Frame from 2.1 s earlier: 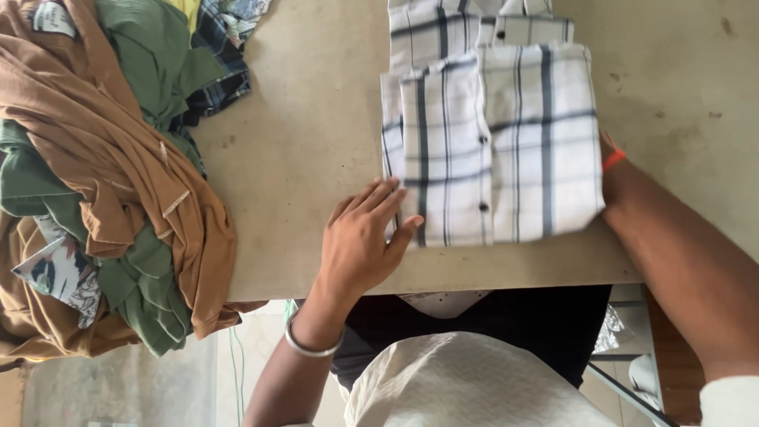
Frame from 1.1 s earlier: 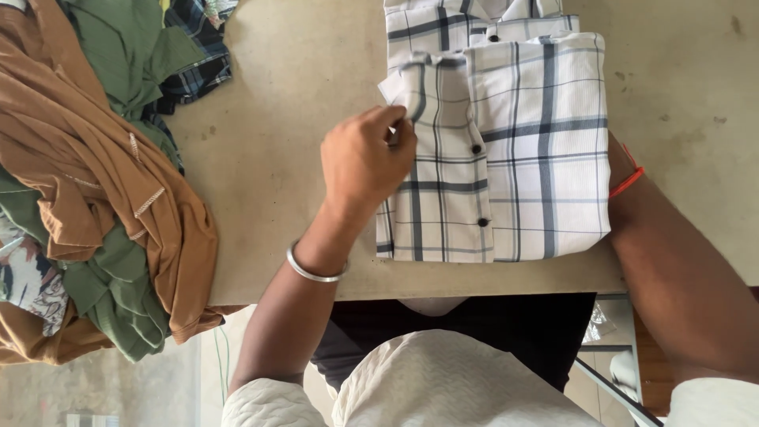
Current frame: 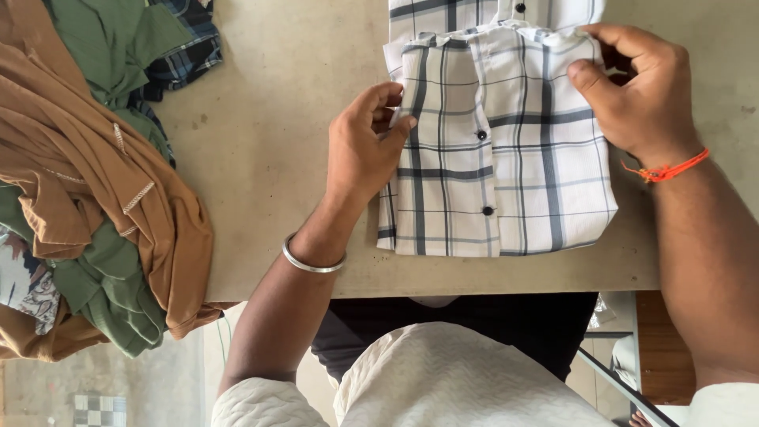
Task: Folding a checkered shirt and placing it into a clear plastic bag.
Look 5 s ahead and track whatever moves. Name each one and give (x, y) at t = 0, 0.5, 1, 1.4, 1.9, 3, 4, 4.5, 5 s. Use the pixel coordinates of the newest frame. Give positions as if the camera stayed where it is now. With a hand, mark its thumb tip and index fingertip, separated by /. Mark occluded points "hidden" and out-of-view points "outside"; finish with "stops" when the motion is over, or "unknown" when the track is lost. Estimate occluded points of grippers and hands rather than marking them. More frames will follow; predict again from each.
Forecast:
white checkered shirt: (498, 128) (500, 131) (496, 130) (505, 129) (511, 124) (513, 129) (509, 132) (509, 131) (505, 244)
left hand: (412, 119)/(397, 85) (414, 122)/(406, 97) (470, 149)/(438, 80) (500, 193)/(491, 111) (485, 171)/(466, 92) (454, 274)/(450, 247) (441, 265)/(430, 230) (437, 264)/(437, 244) (437, 363)/(418, 358)
right hand: (577, 66)/(585, 41) (585, 57)/outside (524, 97)/(559, 3) (596, 25)/(608, 46) (546, 61)/(558, 2) (592, 25)/(606, 15) (569, 244)/(572, 201) (595, 245)/(592, 230) (736, 290)/(704, 280)

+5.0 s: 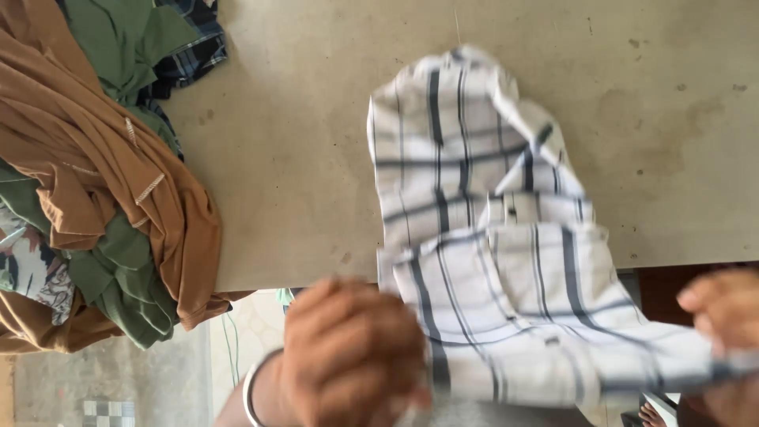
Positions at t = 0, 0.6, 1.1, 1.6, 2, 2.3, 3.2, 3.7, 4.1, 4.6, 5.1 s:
white checkered shirt: (498, 243) (487, 220) (475, 124) (476, 122) (476, 129) (479, 132) (488, 192) (479, 162) (465, 99) (468, 118) (479, 118)
left hand: (426, 359)/(406, 353) (405, 153)/(383, 120) (455, 76)/(447, 4) (460, 106)/(450, 39) (458, 98)/(457, 22) (447, 98)/(456, 40) (438, 118)/(436, 78) (415, 97)/(406, 71) (444, 222)/(448, 186) (450, 128)/(444, 52) (437, 141)/(440, 54)
right hand: (727, 293)/(695, 283) (512, 148)/(515, 124) (488, 109)/(516, 27) (484, 95)/(508, 28) (496, 97)/(540, 29) (458, 182)/(445, 122) (533, 134)/(541, 75) (534, 114)/(545, 91) (578, 166)/(602, 137) (500, 132)/(505, 70) (642, 25)/(630, 10)

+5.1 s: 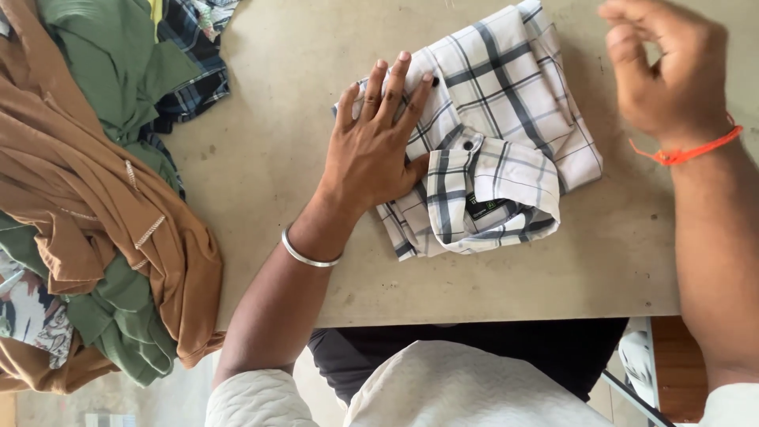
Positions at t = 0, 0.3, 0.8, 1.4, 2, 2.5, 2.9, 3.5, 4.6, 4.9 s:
white checkered shirt: (470, 133) (486, 134) (557, 200) (510, 140) (506, 147) (507, 133) (508, 136) (507, 147) (499, 165) (497, 166)
left hand: (430, 157)/(426, 73) (407, 115)/(388, 65) (505, 188)/(501, 142) (431, 125)/(402, 91) (412, 137)/(390, 118) (427, 81)/(409, 76) (436, 99)/(422, 63) (416, 115)/(421, 76) (425, 110)/(439, 103) (419, 141)/(418, 127)
right hand: (625, 34)/(612, 20) (633, 29)/(623, 41) (622, 23)/(614, 41) (662, 11)/(651, 29) (566, 95)/(586, 90) (647, 74)/(648, 94) (608, 93)/(626, 112) (564, 106)/(540, 70) (543, 112)/(543, 112) (535, 120)/(542, 122)

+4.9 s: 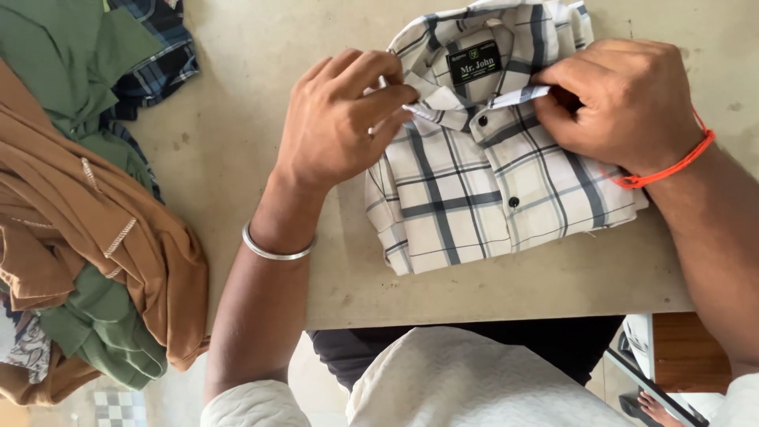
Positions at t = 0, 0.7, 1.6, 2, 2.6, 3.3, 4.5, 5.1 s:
white checkered shirt: (500, 142) (519, 141) (506, 144) (510, 142) (504, 145) (506, 148) (510, 145) (502, 146)
left hand: (410, 117)/(408, 100) (423, 48)/(415, 18) (424, 42)/(436, 37) (417, 62)/(440, 36) (462, 94)/(442, 58) (422, 40)/(424, 26) (425, 96)/(403, 105) (426, 102)/(416, 109)
right hand: (545, 85)/(554, 87) (555, 21)/(580, 32) outside outside (525, 62)/(548, 2) (567, 38)/(561, 28) (576, 19)/(555, 23) (547, 71)/(529, 36)

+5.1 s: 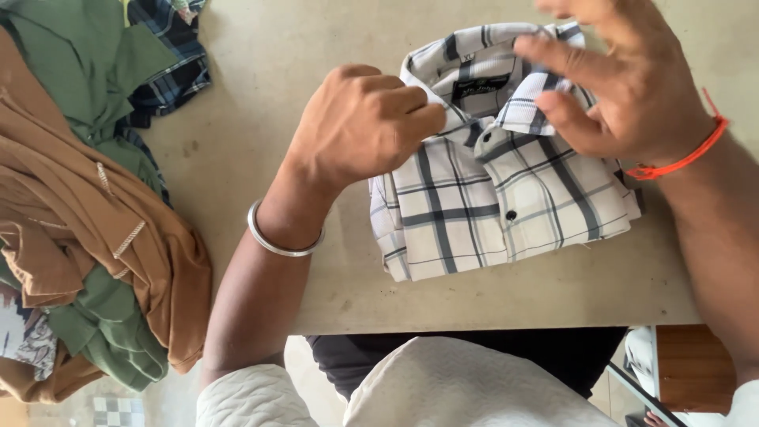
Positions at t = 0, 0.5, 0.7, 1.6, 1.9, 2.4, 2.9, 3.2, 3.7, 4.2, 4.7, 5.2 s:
white checkered shirt: (498, 154) (498, 143) (495, 141) (480, 137) (488, 137) (491, 129) (483, 124) (478, 128) (477, 126) (481, 128) (479, 124) (486, 129)
left hand: (425, 112)/(415, 118) (392, 100)/(425, 88) (406, 99)/(420, 92) (405, 110)/(413, 112) (401, 102)/(413, 101) (403, 109)/(361, 108) (396, 99)/(383, 72) (385, 85)/(383, 77) (386, 74)/(368, 57) (389, 98)/(380, 51) (383, 87)/(386, 56) (394, 109)/(391, 50)
right hand: (541, 83)/(523, 50) (523, 83)/(495, 62) (474, 117)/(483, 45) (464, 126)/(457, 69) (503, 103)/(498, 60) (598, 22)/outside (557, 68)/(589, 60) (565, 65)/(595, 62) (556, 59)/outside (543, 77)/(562, 2) (556, 58)/(552, 14) (583, 58)/(587, 23)

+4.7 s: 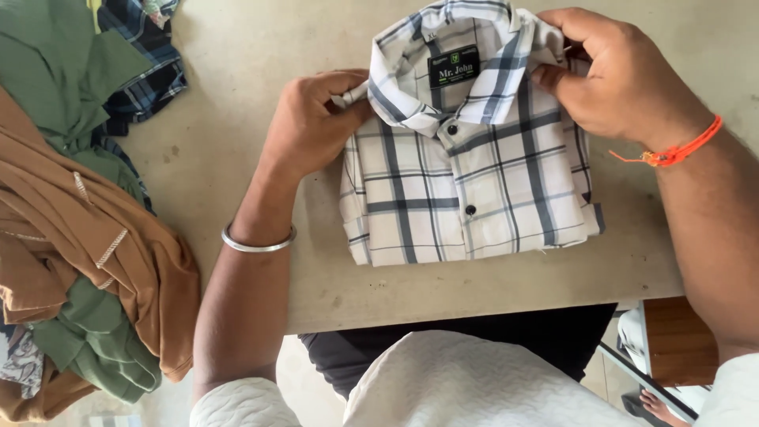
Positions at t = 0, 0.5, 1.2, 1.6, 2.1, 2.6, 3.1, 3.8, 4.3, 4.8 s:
clear plastic bag: hidden hidden hidden hidden hidden hidden hidden (334, 346) outside (350, 165)
left hand: (374, 104)/(376, 76) (385, 124)/(381, 70) (354, 86)/(345, 53) (470, 174)/(441, 73) (456, 168)/(436, 88) (201, 388)/(207, 374) (320, 297)/(305, 288) (338, 363)/(336, 353) outside (211, 165)/(195, 160)
right hand: (536, 73)/(530, 34) (560, 73)/(562, 41) (589, 73)/(586, 38) (544, 64)/(597, 4) (462, 181)/(461, 96) (457, 183)/(463, 95) (459, 174)/(457, 90) (467, 170)/(459, 86) (480, 166)/(480, 78) (496, 145)/outside

